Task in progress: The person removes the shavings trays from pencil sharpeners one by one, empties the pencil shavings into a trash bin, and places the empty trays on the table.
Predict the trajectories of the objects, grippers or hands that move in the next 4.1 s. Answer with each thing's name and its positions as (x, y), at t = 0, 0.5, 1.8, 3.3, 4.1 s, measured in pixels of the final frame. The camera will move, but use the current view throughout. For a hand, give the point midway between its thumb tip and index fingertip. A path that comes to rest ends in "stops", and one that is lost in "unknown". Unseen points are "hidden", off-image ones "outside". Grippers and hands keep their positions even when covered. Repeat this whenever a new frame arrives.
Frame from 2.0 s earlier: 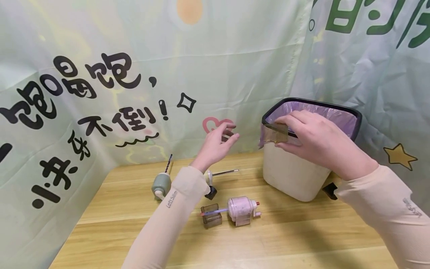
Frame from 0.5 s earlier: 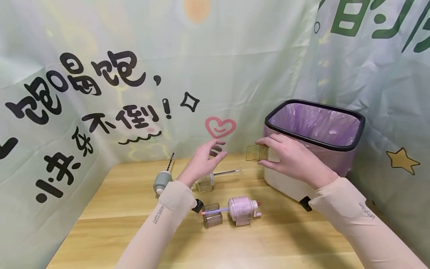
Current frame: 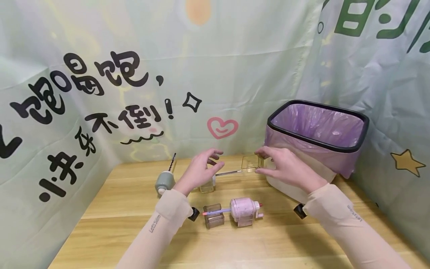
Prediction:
clear yellow shavings tray: (252, 162) (246, 171) (239, 185) (235, 191) (236, 190)
left hand: (228, 159) (223, 163) (212, 173) (206, 183) (203, 185)
right hand: (259, 163) (254, 171) (247, 185) (242, 190) (244, 191)

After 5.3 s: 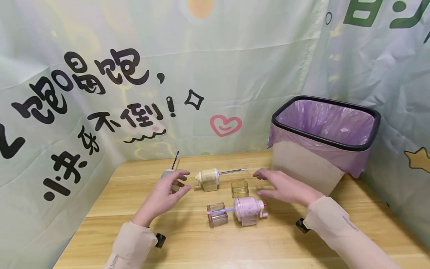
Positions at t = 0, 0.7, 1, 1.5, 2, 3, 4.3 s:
left hand: (194, 181) (182, 179) (178, 179) (171, 177) (168, 175) (170, 172) (173, 181)
right hand: (259, 185) (276, 193) (277, 200) (277, 212) (275, 213) (273, 215) (271, 219)

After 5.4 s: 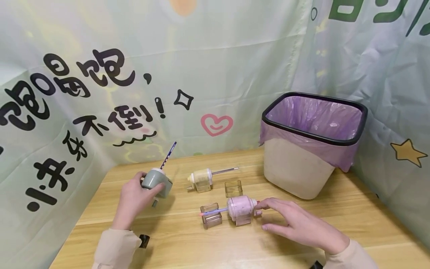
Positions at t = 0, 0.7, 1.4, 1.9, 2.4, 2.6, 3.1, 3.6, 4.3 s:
gray-green pencil sharpener with blue pencil: (157, 183) (170, 188) (195, 206) (207, 214) (211, 218) (212, 217) (214, 213) stops
clear gray shavings tray: hidden hidden (213, 211) (223, 222) (226, 226) (227, 225) (229, 222) stops
left hand: (159, 182) (175, 184) (202, 204) (216, 215) (220, 220) (221, 219) (222, 214) stops
right hand: (262, 219) (253, 211) (234, 212) (228, 222) (225, 221) (225, 221) (227, 220) stops

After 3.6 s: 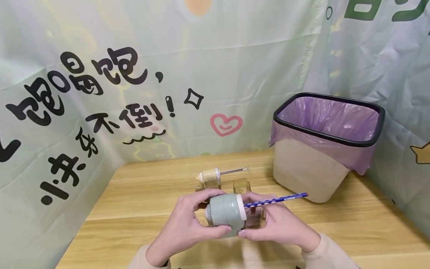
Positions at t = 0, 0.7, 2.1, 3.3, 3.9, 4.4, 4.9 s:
gray-green pencil sharpener with blue pencil: (226, 213) (226, 213) (225, 212) (219, 210) (215, 206) (211, 203) (204, 198)
clear gray shavings tray: (242, 223) (242, 222) (242, 220) (240, 215) (239, 212) (238, 208) (236, 207)
left hand: (234, 213) (233, 215) (232, 213) (226, 211) (221, 208) (217, 204) (211, 198)
right hand: (240, 220) (240, 220) (241, 218) (241, 216) (244, 212) stops

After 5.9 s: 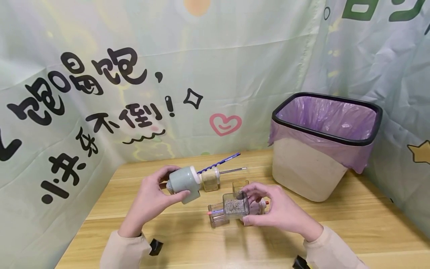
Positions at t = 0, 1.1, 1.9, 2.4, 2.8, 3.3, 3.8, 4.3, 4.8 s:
gray-green pencil sharpener with blue pencil: (183, 184) (173, 182) (171, 186) (172, 188) (172, 190) stops
left hand: (189, 183) (176, 181) (174, 186) (174, 188) (175, 189) (176, 190) (176, 190) (177, 189) (178, 187)

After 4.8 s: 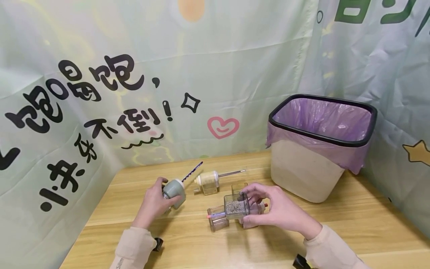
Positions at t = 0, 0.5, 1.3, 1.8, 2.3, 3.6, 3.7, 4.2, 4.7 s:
clear gray shavings tray: (236, 206) (242, 199) (274, 156) (301, 133) (320, 122) (328, 120) (329, 119) stops
left hand: (177, 191) (174, 174) (225, 147) (259, 140) (281, 136) stops
right hand: (245, 208) (251, 199) (286, 157) (316, 134) (332, 121) (338, 118) stops

